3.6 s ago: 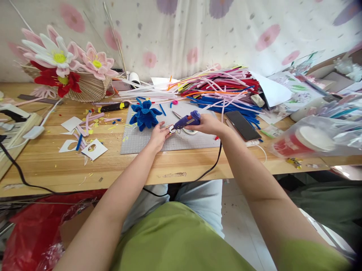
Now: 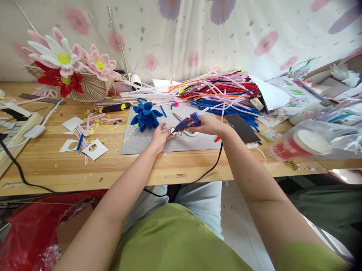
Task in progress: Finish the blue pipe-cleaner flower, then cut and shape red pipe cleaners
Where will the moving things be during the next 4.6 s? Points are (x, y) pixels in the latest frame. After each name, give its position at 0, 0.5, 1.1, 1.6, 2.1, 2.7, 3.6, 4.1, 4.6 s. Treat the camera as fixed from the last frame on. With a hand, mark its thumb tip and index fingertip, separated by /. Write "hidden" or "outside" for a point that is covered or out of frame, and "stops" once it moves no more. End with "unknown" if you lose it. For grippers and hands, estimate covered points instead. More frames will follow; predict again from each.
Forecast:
blue hot glue gun: (188, 122) (187, 120) (192, 121) (188, 119) (188, 119) (201, 114) stops
right hand: (186, 130)/(190, 130) (184, 129)/(189, 128) (189, 130)/(192, 129) (185, 127)/(189, 126) (185, 127)/(187, 126) (196, 122)/(199, 124) (203, 127)/(212, 119) (181, 128)/(180, 127) (179, 130)/(178, 130)

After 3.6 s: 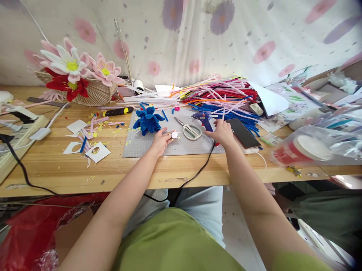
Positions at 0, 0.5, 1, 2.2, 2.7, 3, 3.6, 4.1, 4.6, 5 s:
small round flower center with white backing: (174, 135) (173, 133) (173, 133) (172, 133) (172, 132) (173, 132) (174, 132) (175, 132) (179, 123) (166, 122)
left hand: (172, 135)/(168, 127) (172, 134)/(167, 127) (170, 134)/(168, 128) (171, 134)/(168, 128) (171, 135)/(168, 128) (171, 135)/(169, 127) (171, 133)/(170, 128) (172, 134)/(170, 128) (173, 134)/(169, 129) (139, 122)/(130, 115)
right hand: (204, 131)/(213, 124) (182, 132)/(181, 131) (181, 133)/(179, 134) (178, 136)/(175, 136) (177, 135)/(175, 136) (178, 135)/(176, 135) (178, 135)/(177, 134) (179, 135)/(176, 134) (184, 124)/(183, 125) (170, 123)/(171, 124)

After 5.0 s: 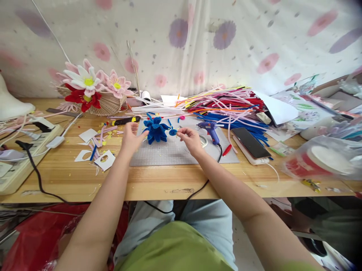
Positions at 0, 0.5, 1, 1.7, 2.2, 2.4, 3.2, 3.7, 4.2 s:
blue pipe-cleaner flower: (156, 130) (153, 129) (153, 128) (154, 125) (142, 121) (137, 120) (155, 138) (158, 136) (159, 135)
small round flower center with white backing: (173, 132) (155, 133) hidden hidden hidden hidden hidden hidden hidden
left hand: (146, 131)/(138, 125) (152, 138)/(144, 122) (156, 137)/(144, 122) (157, 130)/(148, 118) (144, 120)/(139, 117) (139, 121)/(138, 120) (158, 137)/(152, 134) (163, 135)/(157, 131) (165, 135)/(157, 131)
right hand: (176, 133)/(177, 134) (160, 134)/(160, 135) (159, 131)/(158, 131) (161, 129)/(161, 128) (175, 124)/(177, 122) (167, 129)/(168, 126) (162, 140)/(160, 141) (164, 137)/(162, 139) (163, 137)/(159, 136)

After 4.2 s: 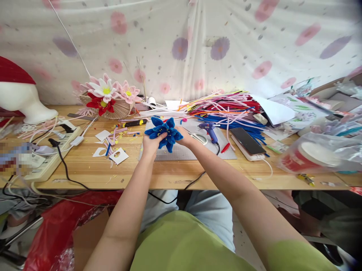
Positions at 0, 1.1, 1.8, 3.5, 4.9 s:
blue pipe-cleaner flower: (164, 133) (166, 133) (167, 130) (163, 132) (168, 123)
left hand: (169, 132)/(163, 130) (170, 133)/(162, 129) (151, 129)/(149, 130) (157, 139)/(151, 133) (132, 126)/(133, 127)

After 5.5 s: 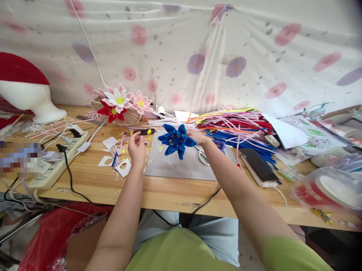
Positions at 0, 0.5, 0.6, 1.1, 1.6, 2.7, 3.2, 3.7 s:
blue pipe-cleaner flower: (176, 141) (177, 144) (176, 144) (176, 142) (169, 124) (119, 129) (96, 122) (99, 124)
left hand: (142, 135)/(141, 133) (171, 141)/(166, 130) (171, 140)/(166, 130) (177, 142)/(170, 129) (146, 140)/(145, 137) (131, 131)/(134, 132) (107, 119)/(111, 119) (110, 121)/(113, 121)
right hand: (178, 142)/(178, 144) (176, 144)/(175, 146) (175, 146)/(174, 146) (174, 146)/(172, 145) (177, 131)/(175, 132) (166, 140)/(168, 138) (176, 149)/(177, 151) (177, 148)/(177, 152)

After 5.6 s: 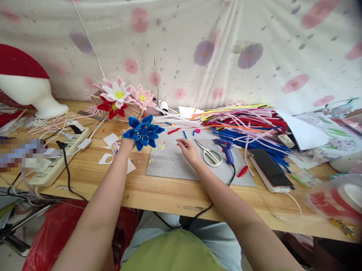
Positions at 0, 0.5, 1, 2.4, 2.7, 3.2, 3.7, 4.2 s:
blue pipe-cleaner flower: (143, 132) (147, 135) (155, 136) (158, 134) (158, 134) (161, 136) (161, 138) (164, 137)
left hand: (136, 126)/(133, 129) (146, 131)/(142, 136) unknown
right hand: (177, 142)/(175, 141) (147, 141)/(163, 121) (155, 140)/(170, 123) (162, 133)/(162, 134) (160, 135)/(161, 136) (165, 133)/(165, 135) (170, 136)/(168, 136) (169, 134)/(168, 136)

